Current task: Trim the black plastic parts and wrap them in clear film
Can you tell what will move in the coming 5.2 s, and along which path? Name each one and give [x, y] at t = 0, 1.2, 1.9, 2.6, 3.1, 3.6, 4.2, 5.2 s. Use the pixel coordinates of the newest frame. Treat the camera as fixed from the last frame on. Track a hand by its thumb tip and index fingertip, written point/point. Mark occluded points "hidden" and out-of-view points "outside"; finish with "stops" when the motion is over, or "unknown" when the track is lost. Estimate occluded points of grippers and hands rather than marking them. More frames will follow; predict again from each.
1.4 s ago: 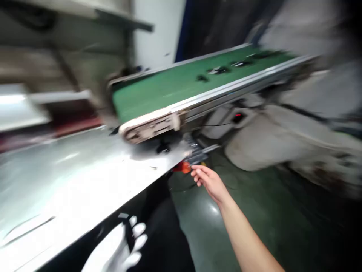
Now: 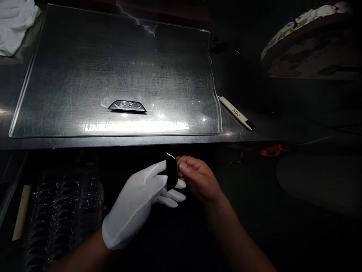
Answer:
black trapezoid plastic part: [171, 172] [158, 174] [163, 179] [136, 176] [136, 180] [140, 183] [136, 180] [148, 179]
cream utility knife marked A06: [236, 113] [236, 113] [236, 113] [162, 170] [155, 173] [156, 181] [167, 176] [160, 156]
left hand: [171, 173]/[178, 164] [165, 181]/[174, 185] [176, 178]/[163, 149] [128, 167]/[148, 140] [130, 175]/[151, 145] [136, 174]/[156, 147] [131, 171]/[148, 145] [159, 179]/[164, 167]
right hand: [178, 163]/[178, 174] [172, 179]/[169, 172] [221, 129]/[214, 134] [175, 178]/[151, 164] [168, 180]/[143, 163] [173, 186]/[146, 174] [177, 184]/[156, 168] [177, 160]/[160, 144]

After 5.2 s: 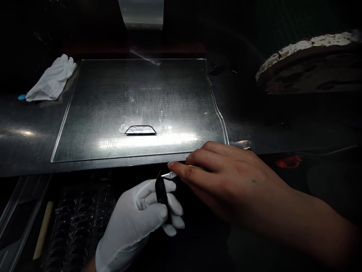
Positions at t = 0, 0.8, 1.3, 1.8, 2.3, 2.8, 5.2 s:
black trapezoid plastic part: [162, 198] [171, 204] [158, 186] [148, 180] [148, 179] [149, 179] hidden
cream utility knife marked A06: [171, 175] [181, 179] [183, 193] [180, 188] [176, 188] [177, 190] hidden
left hand: [171, 198]/[175, 186] [177, 197]/[187, 198] [161, 185]/[166, 171] [148, 179]/[152, 169] [150, 176]/[157, 170] [153, 177]/[156, 169] unknown
right hand: [187, 179]/[170, 165] [196, 180]/[180, 167] [199, 199]/[187, 198] [190, 193]/[179, 190] [189, 193]/[179, 191] [197, 194]/[185, 196] unknown

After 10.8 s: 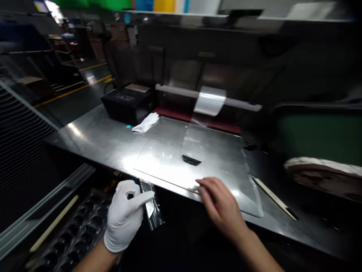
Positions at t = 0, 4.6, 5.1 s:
right hand: [194, 190]/[187, 182] outside unknown

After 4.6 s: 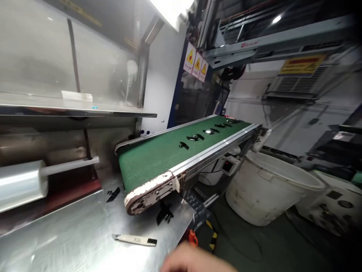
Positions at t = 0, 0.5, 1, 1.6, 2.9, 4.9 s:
black trapezoid plastic part: [184, 146] [152, 199] hidden hidden hidden hidden
cream utility knife marked A06: [136, 240] [136, 240] [136, 240] [136, 240] [136, 240] [122, 252]

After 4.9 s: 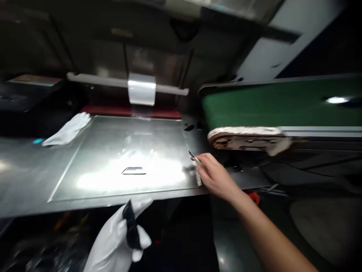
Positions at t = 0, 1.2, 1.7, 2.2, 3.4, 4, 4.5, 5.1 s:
black trapezoid plastic part: hidden [134, 232] [138, 234] [136, 233] [140, 229] [143, 233] [144, 234] [137, 224]
cream utility knife marked A06: [197, 165] [149, 229] [150, 235] [149, 239] [169, 208] [153, 212] stops
right hand: [194, 168]/[186, 162] [156, 230]/[143, 229] [159, 233]/[144, 227] [161, 240]/[143, 227] [171, 214]/[157, 200] [161, 215]/[150, 203] [164, 211]/[155, 199] [163, 218]/[152, 208]

